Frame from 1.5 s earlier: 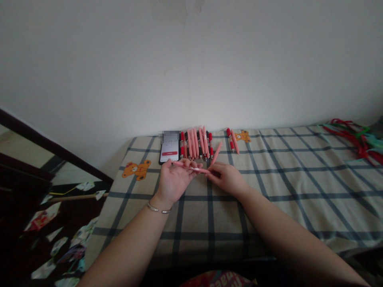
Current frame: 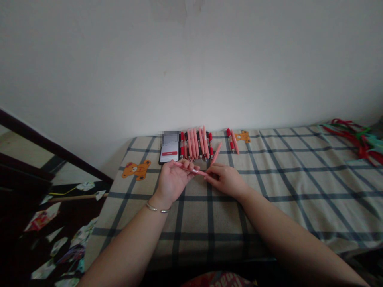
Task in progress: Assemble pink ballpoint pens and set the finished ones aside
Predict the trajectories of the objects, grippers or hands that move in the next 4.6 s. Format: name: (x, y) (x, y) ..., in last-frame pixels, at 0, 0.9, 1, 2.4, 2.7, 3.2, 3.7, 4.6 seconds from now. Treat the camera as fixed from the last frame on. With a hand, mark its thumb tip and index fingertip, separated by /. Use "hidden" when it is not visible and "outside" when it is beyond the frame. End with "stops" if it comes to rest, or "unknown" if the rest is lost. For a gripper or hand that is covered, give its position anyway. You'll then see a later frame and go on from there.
pink ballpoint pen: (190, 169) (190, 170) (190, 169) (219, 163) (229, 153) (239, 147) (228, 146) (229, 144)
left hand: (176, 160)/(182, 169) (177, 161)/(179, 169) (174, 158)/(182, 168) (198, 173)/(202, 173) (198, 172)/(202, 174) (198, 173)/(203, 175) stops
right hand: (206, 177)/(206, 177) (205, 179)/(206, 178) (205, 178)/(206, 178) (237, 147)/(228, 156) (244, 144)/(241, 151) (240, 148)/(239, 147) (228, 157)/(227, 150) (232, 154)/(230, 152)

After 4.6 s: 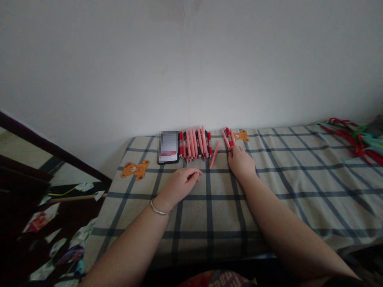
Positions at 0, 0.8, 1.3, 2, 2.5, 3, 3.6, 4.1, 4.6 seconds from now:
pink ballpoint pen: (215, 155) (215, 155) (215, 155) (215, 155) (214, 155) (215, 159) (223, 158) (210, 164) (203, 168)
pink ballpoint pen: (233, 140) (233, 140) (233, 139) (241, 139) stops
left hand: (198, 174)/(203, 175) (198, 175)/(203, 177) (199, 175)/(203, 178) (198, 176)/(203, 178) (199, 175)/(203, 177) (197, 175)/(203, 174) (197, 175)/(202, 170) (198, 174)/(201, 165) (198, 171)/(200, 169)
right hand: (230, 153)/(229, 151) (227, 155)/(225, 153) (228, 152)/(226, 147) (233, 151)/(232, 147) (215, 163)/(208, 161) (215, 165)/(210, 164) (223, 155)/(224, 157) (213, 166)/(214, 164) (210, 170)/(207, 168)

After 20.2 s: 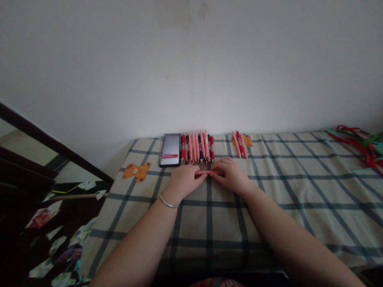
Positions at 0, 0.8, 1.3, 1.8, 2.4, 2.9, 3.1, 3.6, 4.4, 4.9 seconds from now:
right hand: (211, 174)/(211, 173) (211, 172)/(210, 170) (210, 174)/(211, 174) (212, 175)/(211, 173) (211, 172)/(210, 174) (211, 174)/(210, 172) (212, 175)/(211, 173) (214, 175)/(209, 171) (213, 172)/(209, 162) (215, 171)/(214, 166)

